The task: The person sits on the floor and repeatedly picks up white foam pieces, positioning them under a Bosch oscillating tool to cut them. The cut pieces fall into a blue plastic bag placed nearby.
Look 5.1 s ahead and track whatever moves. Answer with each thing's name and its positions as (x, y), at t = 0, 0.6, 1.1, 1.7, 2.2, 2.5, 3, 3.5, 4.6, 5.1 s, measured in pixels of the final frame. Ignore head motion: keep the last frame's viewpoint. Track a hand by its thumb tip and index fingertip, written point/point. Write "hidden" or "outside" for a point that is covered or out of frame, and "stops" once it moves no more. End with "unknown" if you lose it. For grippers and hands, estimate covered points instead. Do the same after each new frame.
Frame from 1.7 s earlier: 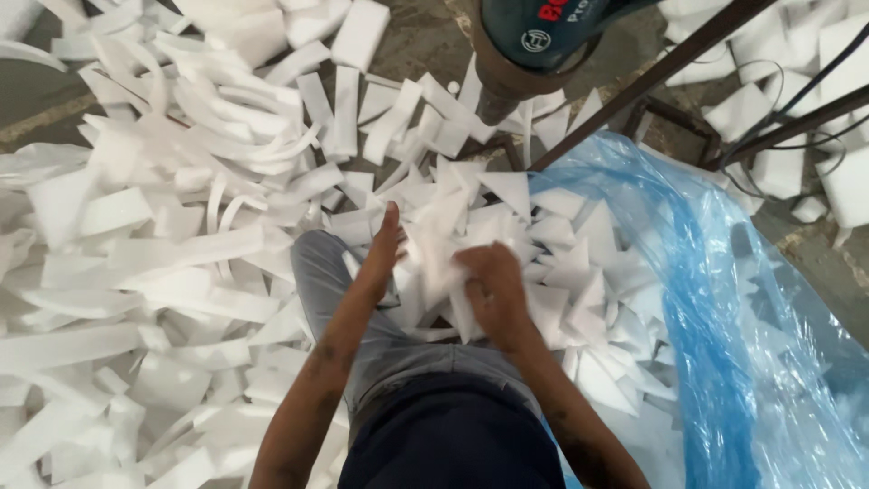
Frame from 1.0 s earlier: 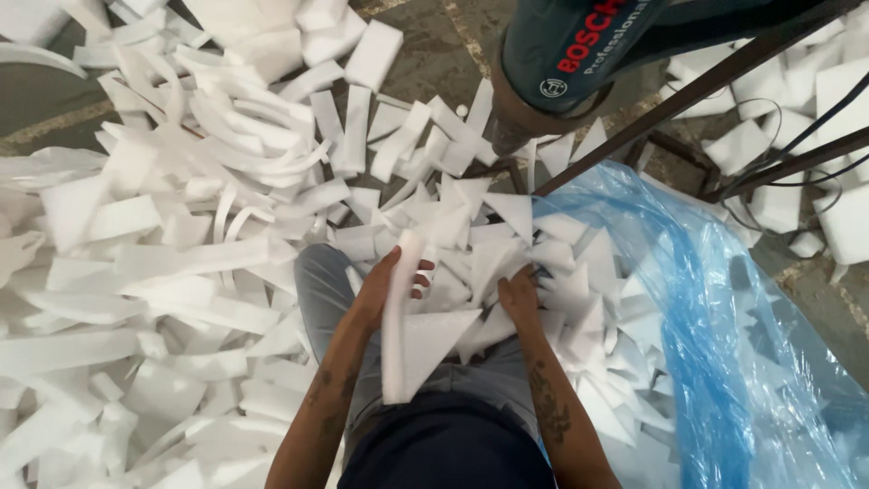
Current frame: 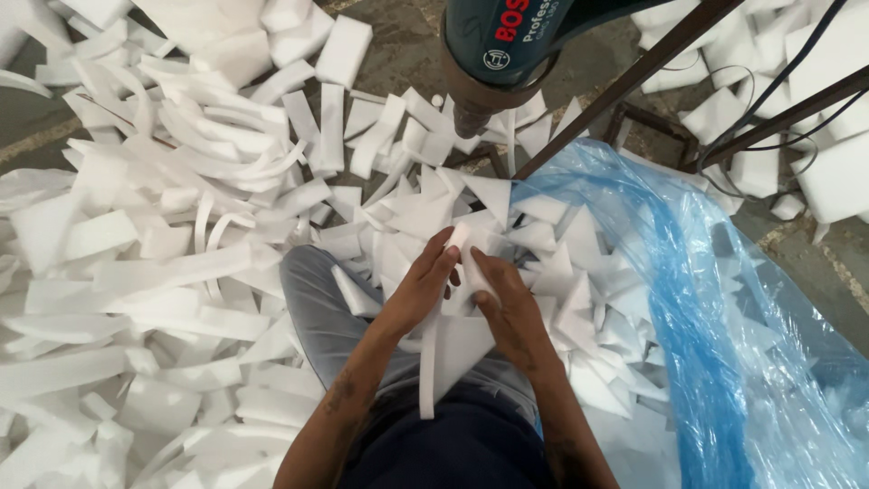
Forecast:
white foam strip with triangular side: (430, 330) (428, 332) (426, 336) (432, 292) (427, 234) (415, 264) (430, 306) (465, 213) (477, 286) (472, 298)
white foam triangle: (475, 276) (471, 280) (466, 274) (467, 249) (463, 188) (446, 218) (454, 251) (482, 250) hidden hidden
left hand: (453, 250)/(458, 232) (445, 244)/(459, 227) (447, 243)/(457, 215) (404, 204)/(459, 193) (379, 122)/(467, 116) (396, 194)/(438, 163) (439, 264)/(411, 200) (456, 272)/(461, 267) (446, 278)/(441, 251) (461, 290)/(469, 257)
right hand: (472, 294)/(476, 250) (474, 296)/(480, 250) (469, 303)/(481, 248) (471, 262)/(479, 205) (471, 188)/(484, 135) (451, 243)/(468, 185) (460, 260)/(472, 219) (491, 263)/(487, 251) (509, 261)/(525, 213) (502, 263)/(489, 234)

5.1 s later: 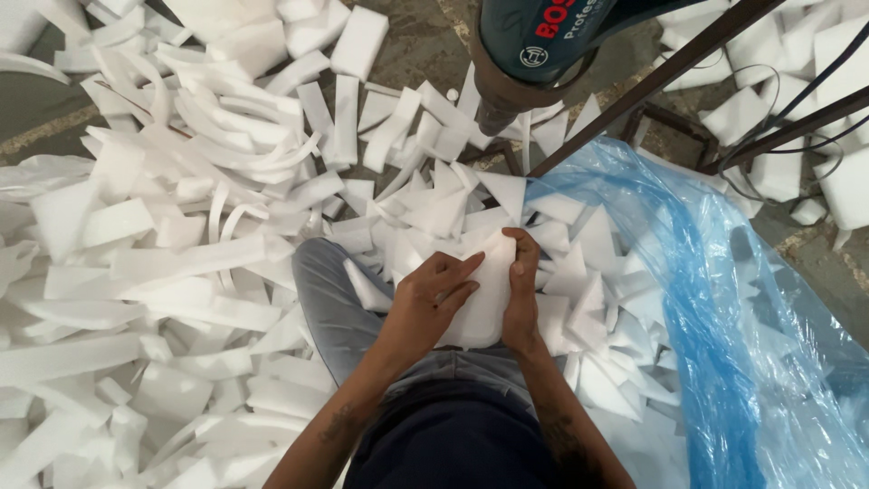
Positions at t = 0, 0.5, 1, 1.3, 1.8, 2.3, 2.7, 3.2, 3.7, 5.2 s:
white foam strip with triangular side: (486, 296) (481, 294) (482, 251) (472, 200) (478, 255) (471, 250) (471, 301) (481, 292) (488, 287) (476, 209)
left hand: (476, 288)/(484, 255) (474, 284)/(481, 252) (468, 227)/(474, 201) (460, 163)/(462, 134) (472, 250)/(480, 221) (451, 263)/(443, 214) (425, 305)/(458, 260) (455, 294)/(462, 253) (467, 290)/(481, 250) (454, 205)/(467, 163)
right hand: (517, 262)/(504, 232) (510, 255)/(503, 224) (512, 200)/(491, 178) (508, 143)/(484, 120) (508, 224)/(496, 186) (534, 226)/(511, 210) (501, 246)/(463, 254) (509, 264)/(502, 227) (531, 260)/(517, 222) (516, 170)/(514, 143)

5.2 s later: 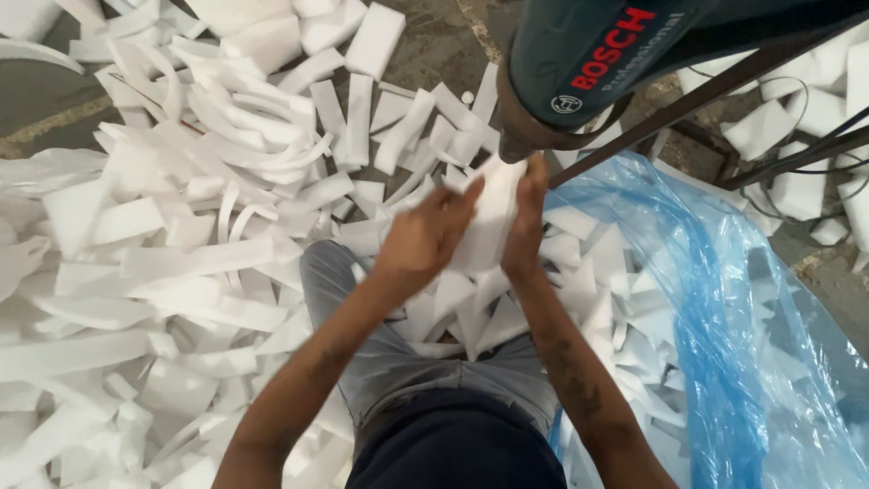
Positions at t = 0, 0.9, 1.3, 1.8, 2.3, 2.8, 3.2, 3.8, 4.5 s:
white foam strip with triangular side: (489, 224) (508, 287) hidden hidden hidden hidden hidden hidden hidden
curved white foam strip: hidden hidden hidden hidden hidden (320, 152) (399, 267) (471, 325) (460, 333)
white foam triangle: hidden hidden hidden hidden hidden (512, 318) (520, 289) (493, 272) (499, 286)
left hand: (467, 221)/(482, 179) (426, 250)/(414, 231) (429, 264)/(391, 248) (431, 266)/(418, 253) (336, 184)/(308, 153) (324, 162)/(307, 136) (390, 214)/(368, 216) (467, 253)/(485, 240) (465, 235)/(492, 226)
right hand: (532, 185)/(530, 156) (546, 297)/(523, 290) outside (465, 332)/(486, 287) (496, 340)/(510, 307) (514, 335)/(526, 305) (526, 297)/(524, 267) (482, 292)/(497, 250) (500, 306)/(514, 254)

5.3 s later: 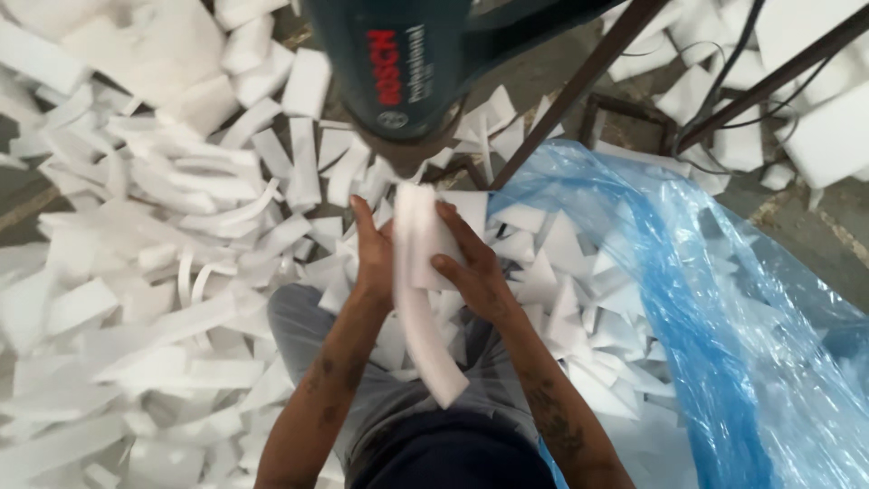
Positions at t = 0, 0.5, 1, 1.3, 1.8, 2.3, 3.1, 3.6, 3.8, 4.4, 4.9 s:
curved white foam strip: (410, 302) (402, 299) (396, 344) (384, 285) (381, 320) (386, 321) (427, 337) (420, 335) (409, 323) (411, 340) (412, 346)
white foam triangle: (432, 244) (419, 247) (425, 287) (420, 310) (422, 334) (426, 336) (444, 359) (448, 363) (444, 341) (439, 362) (440, 368)
white foam triangle: hidden hidden hidden hidden hidden (455, 267) (444, 275) (441, 289) (472, 258) (435, 290) (435, 296)
left hand: (352, 201)/(436, 204) (367, 221)/(395, 188) (386, 266)/(391, 240) (356, 251)/(393, 253) (366, 254)/(394, 256) (378, 254)/(408, 268) (411, 266)/(414, 242) (408, 260)/(417, 237) (394, 256)/(407, 234) (403, 267)/(406, 233) (406, 270)/(409, 234)
right hand: (433, 261)/(444, 209) (419, 274)/(432, 211) (431, 299)/(444, 250) (448, 313)/(421, 304) (448, 266)/(483, 230) (458, 282)/(472, 243) (443, 313)/(453, 271) (441, 298)/(457, 250) (481, 273)/(488, 242) (446, 292)/(447, 249) (450, 292)/(447, 253)

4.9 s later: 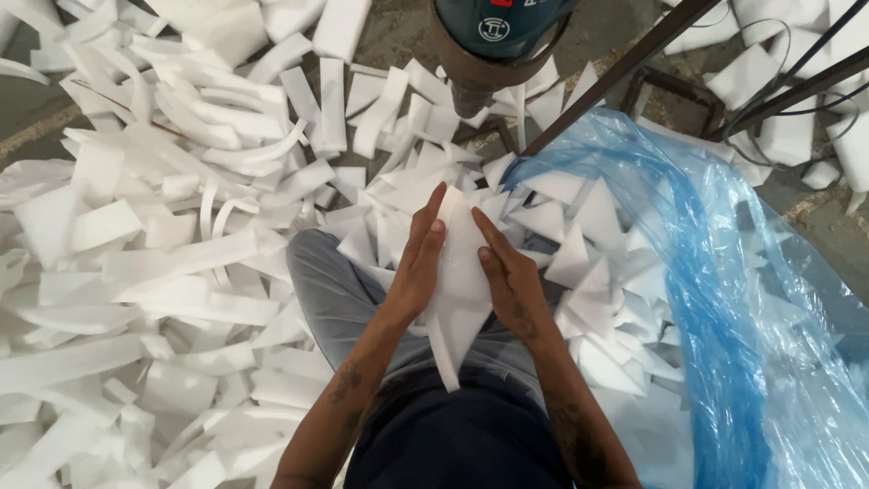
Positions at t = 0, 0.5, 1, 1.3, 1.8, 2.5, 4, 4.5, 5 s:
curved white foam strip: (434, 299) (439, 297) (439, 254) (440, 221) (437, 288) (458, 190) (476, 253) (467, 179) (478, 224)
white foam triangle: (460, 323) (462, 328) (465, 285) (466, 248) (447, 322) (420, 171) hidden hidden hidden
white foam triangle: (463, 251) (464, 254) (464, 207) (465, 167) (452, 248) (439, 237) hidden hidden hidden
left hand: (437, 222)/(442, 186) (426, 226)/(440, 191) (386, 174)/(449, 149) (385, 124)/(454, 94) (439, 272)/(427, 201) (442, 246)/(440, 235) (452, 256)/(455, 207) (441, 174)/(441, 116) (462, 237)/(471, 190)
right hand: (480, 249)/(480, 210) (466, 261)/(476, 210) (470, 209)/(480, 164) (478, 162)/(488, 118) (455, 273)/(465, 226) (463, 272)/(452, 265) (506, 205)/(476, 185) (493, 115)/(460, 98) (509, 193)/(499, 150)

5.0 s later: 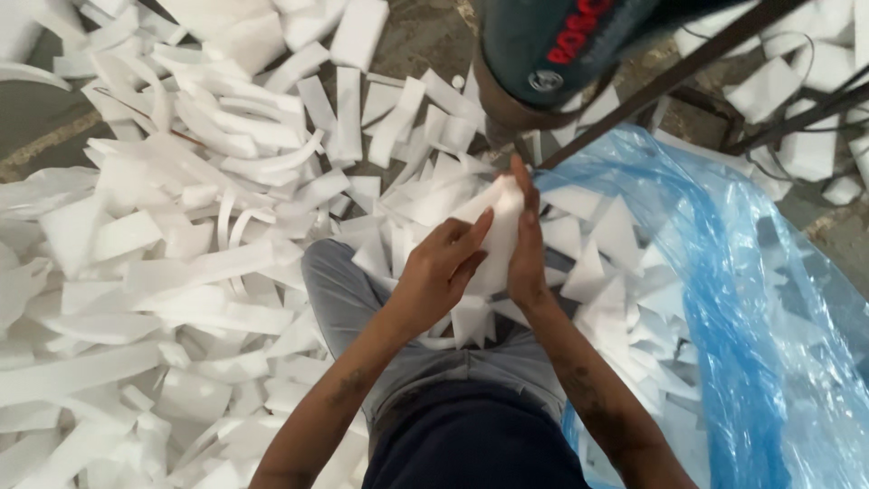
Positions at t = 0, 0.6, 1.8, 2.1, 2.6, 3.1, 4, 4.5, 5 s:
curved white foam strip: (498, 242) (480, 242) (491, 287) (484, 285) (483, 222) (480, 194) (461, 259) hidden hidden
left hand: (483, 255)/(494, 210) (454, 269)/(465, 238) (473, 292)/(482, 251) (470, 283)/(478, 245) (459, 209)/(466, 174) (468, 179)/(476, 140) (444, 242)/(424, 215) (408, 253)/(393, 244) (281, 247)/(249, 209)
right hand: (530, 211)/(520, 167) (536, 221)/(488, 217) (527, 280)/(524, 214) (513, 264)/(507, 215) (516, 189)/(496, 170) (516, 161)/(512, 129) (495, 271)/(487, 258) (856, 280)/(833, 260) (466, 281)/(489, 239)

